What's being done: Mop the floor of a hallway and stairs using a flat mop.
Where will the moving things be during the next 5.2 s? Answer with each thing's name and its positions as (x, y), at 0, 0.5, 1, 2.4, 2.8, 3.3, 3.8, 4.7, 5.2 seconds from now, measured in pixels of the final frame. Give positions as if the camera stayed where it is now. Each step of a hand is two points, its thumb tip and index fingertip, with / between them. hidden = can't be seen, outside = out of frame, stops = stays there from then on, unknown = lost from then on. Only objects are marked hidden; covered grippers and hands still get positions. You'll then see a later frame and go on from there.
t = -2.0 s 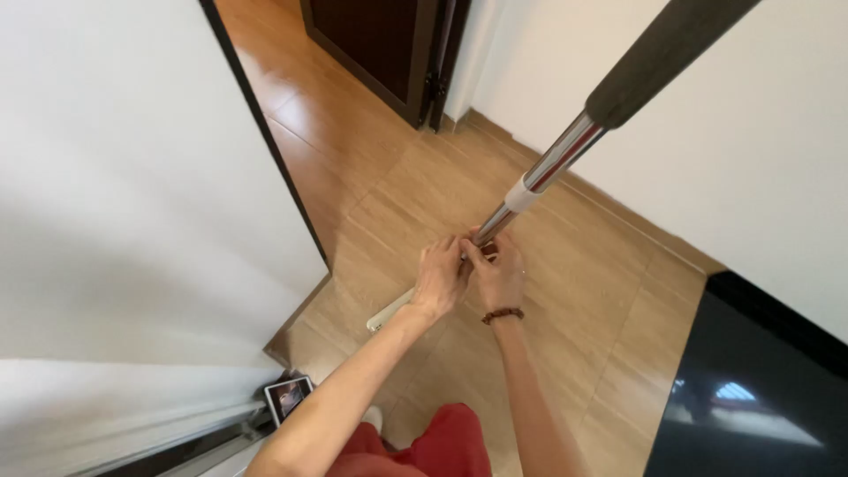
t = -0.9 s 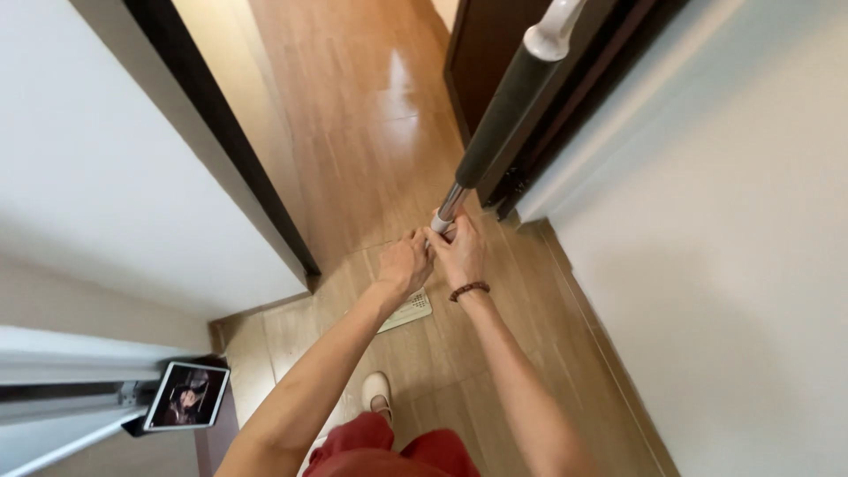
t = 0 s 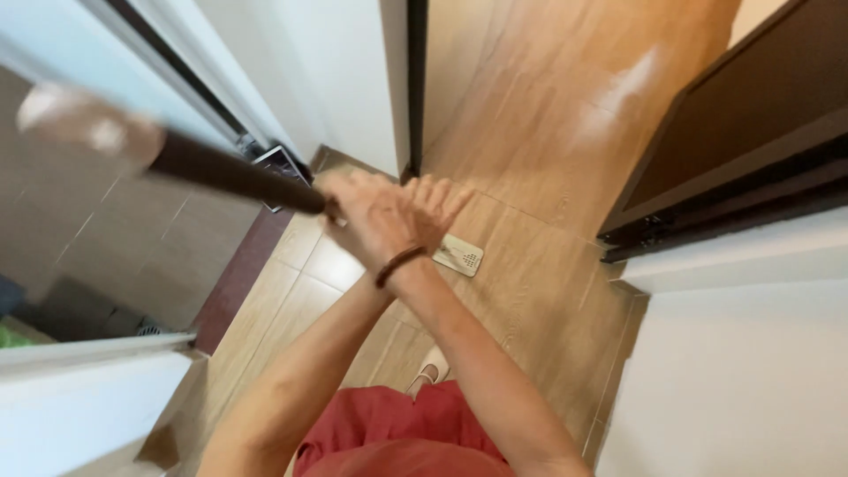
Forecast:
flat mop with metal pole and dark grip: (364, 220) (298, 331) (342, 363) (410, 243) (342, 317) (271, 409) (304, 332) (249, 395) (280, 302)
left hand: (421, 212)/(463, 181) (290, 325)/(279, 306) (330, 365)/(347, 367) (376, 283)/(359, 242) (272, 368)/(257, 365) outside (236, 389)/(212, 373) (188, 470)/(182, 473) (235, 365)/(237, 357)
right hand: (328, 212)/(334, 204) (239, 338)/(235, 297) (338, 331)/(356, 312) (426, 226)/(427, 232) (361, 284)/(364, 268) (308, 371)/(294, 353) (329, 304)/(325, 282) (283, 371)/(284, 363) (305, 284)/(306, 279)

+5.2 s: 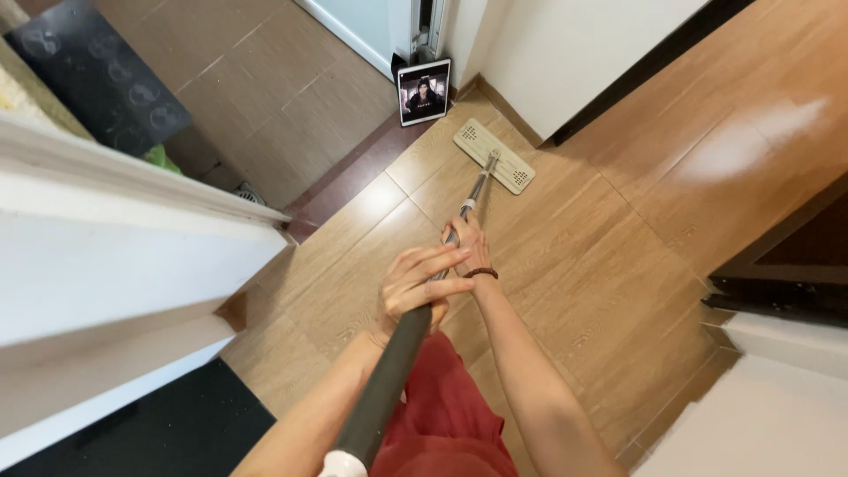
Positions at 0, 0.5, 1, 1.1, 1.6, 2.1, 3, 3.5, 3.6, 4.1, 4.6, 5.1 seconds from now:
flat mop with metal pole and dark grip: (453, 238) (464, 186) (452, 246) (446, 265) (476, 317) (571, 239) (590, 306) (592, 317) (601, 312) (645, 262) (641, 267) (630, 356)
left hand: (442, 286)/(466, 281) (457, 216)/(481, 202) (437, 279)/(468, 263) (424, 298)/(455, 283) (465, 351)/(493, 345) (580, 271)/(611, 267) (630, 354)/(673, 356) (627, 344)/(667, 351) (630, 336)/(669, 345) (667, 279)/(705, 281) (657, 290)/(699, 281) (696, 406)/(745, 421)
right hand: (446, 228)/(447, 225) (455, 189)/(457, 185) (446, 235)/(444, 225) (443, 253)/(440, 244) (467, 305)/(470, 301) (550, 242)/(551, 235) (556, 298)/(559, 298) (572, 292)/(569, 302) (575, 295)/(572, 297) (608, 270)/(614, 261) (605, 270)/(611, 268) (589, 334)/(589, 333)

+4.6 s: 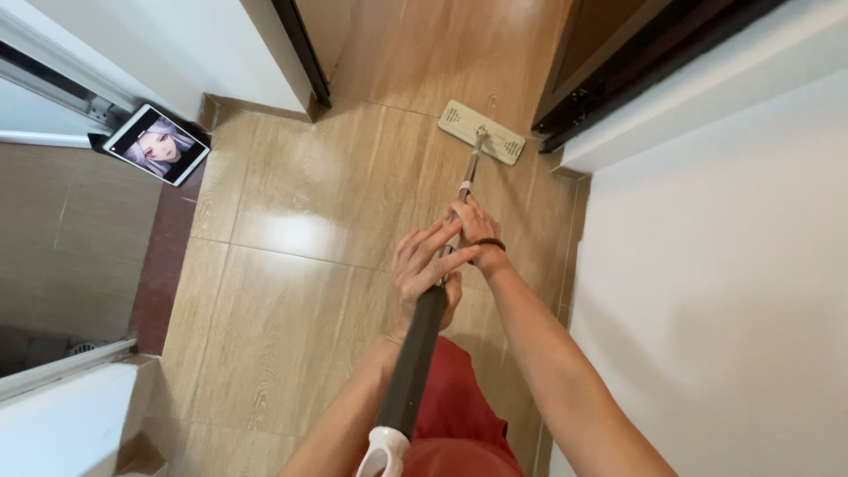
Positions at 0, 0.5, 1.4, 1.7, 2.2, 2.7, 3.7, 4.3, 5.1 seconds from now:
flat mop with metal pole and dark grip: (454, 223) (471, 328) (539, 266) (547, 267) (557, 279) (535, 333) (552, 382) (551, 294) outside
left hand: (449, 267)/(471, 247) (491, 406)/(525, 411) (589, 315)/(613, 320) (603, 315)/(627, 320) (609, 334)/(644, 340) (576, 410)/(616, 414) outside (607, 354)/(641, 354) outside
right hand: (446, 223)/(451, 216) (459, 294)/(462, 290) (521, 267)/(521, 249) (525, 261)/(524, 246) (531, 269)/(529, 260) (512, 307)/(515, 309) (528, 366)/(522, 338) (527, 285)/(526, 274) outside/(516, 472)

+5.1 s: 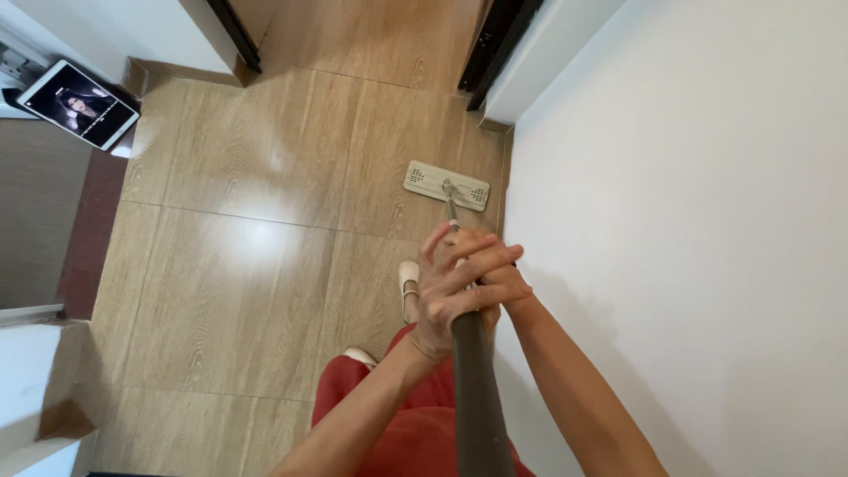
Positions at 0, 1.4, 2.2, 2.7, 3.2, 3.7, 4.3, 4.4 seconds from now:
flat mop with metal pole and dark grip: (458, 258) (481, 175) (429, 292) (427, 277) (453, 189) (456, 212) (438, 300) (435, 299)
left hand: (505, 282)/(523, 292) (509, 186)/(533, 180) (435, 321)/(432, 300) (423, 306)/(432, 297) (457, 147)/(470, 125) (467, 204)/(475, 186) (477, 341)/(462, 305) (476, 359)/(461, 320)
right hand: (449, 257)/(441, 251) (465, 189)/(466, 188) (430, 278)/(417, 262) (407, 263)/(416, 240) (444, 175)/(447, 171) (448, 201)/(437, 206) (430, 254)/(432, 246) (427, 255)/(427, 253)

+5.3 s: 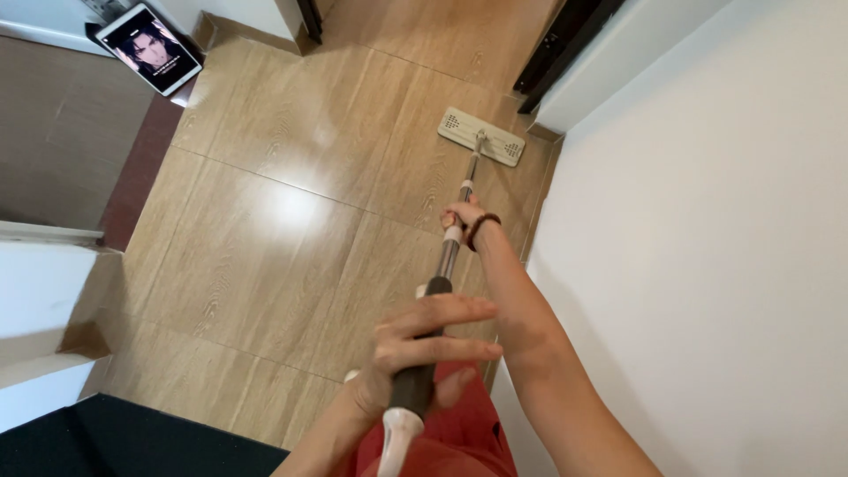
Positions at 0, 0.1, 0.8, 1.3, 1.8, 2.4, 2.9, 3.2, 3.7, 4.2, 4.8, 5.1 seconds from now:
flat mop with metal pole and dark grip: (457, 223) (460, 224) (407, 465) (478, 261) (462, 261) (372, 332) (394, 213) (398, 135) (329, 149) (176, 286) (242, 232) (246, 150)
left hand: (477, 365)/(496, 354) (476, 353)/(494, 339) outside (465, 407)/(499, 406) (438, 419)/(448, 413) outside (396, 382)/(391, 385) (385, 242)/(387, 212) (253, 252)/(270, 246) (57, 470)/(96, 443) (209, 356)/(203, 363) (224, 261)/(217, 254)
right hand: (444, 208)/(465, 195) (442, 208)/(452, 202) (413, 372)/(390, 399) (470, 231)/(481, 233) (462, 227)/(479, 217) (385, 261)/(393, 259) (404, 182)/(412, 175) (413, 127)/(422, 113) (349, 123)/(353, 115) (246, 264)/(211, 238) (283, 221)/(262, 198) (292, 150)/(274, 121)

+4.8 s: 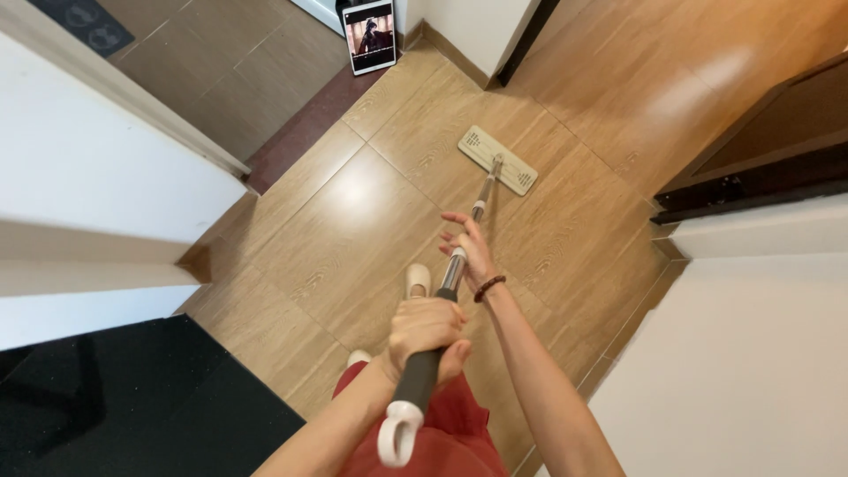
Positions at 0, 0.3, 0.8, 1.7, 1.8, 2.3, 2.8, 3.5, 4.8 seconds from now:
flat mop with metal pole and dark grip: (462, 244) (491, 182) (472, 210) (404, 207) (414, 180) (413, 134) (354, 179) (293, 197) (381, 144)
left hand: (468, 341)/(458, 343) (513, 271)/(519, 265) (480, 308)/(492, 306) (376, 285)/(403, 284) (384, 251)/(412, 234) (380, 163)/(397, 133) (275, 234)/(286, 210) (161, 267)/(177, 235) (317, 208)/(337, 192)
right hand: (453, 243)/(445, 217) (481, 190)/(477, 162) (469, 207)/(466, 179) (401, 197)/(405, 171) (414, 181)/(414, 151) (417, 150)/(412, 120) (375, 182)/(372, 158) (316, 191)/(311, 167) (392, 151)/(390, 128)

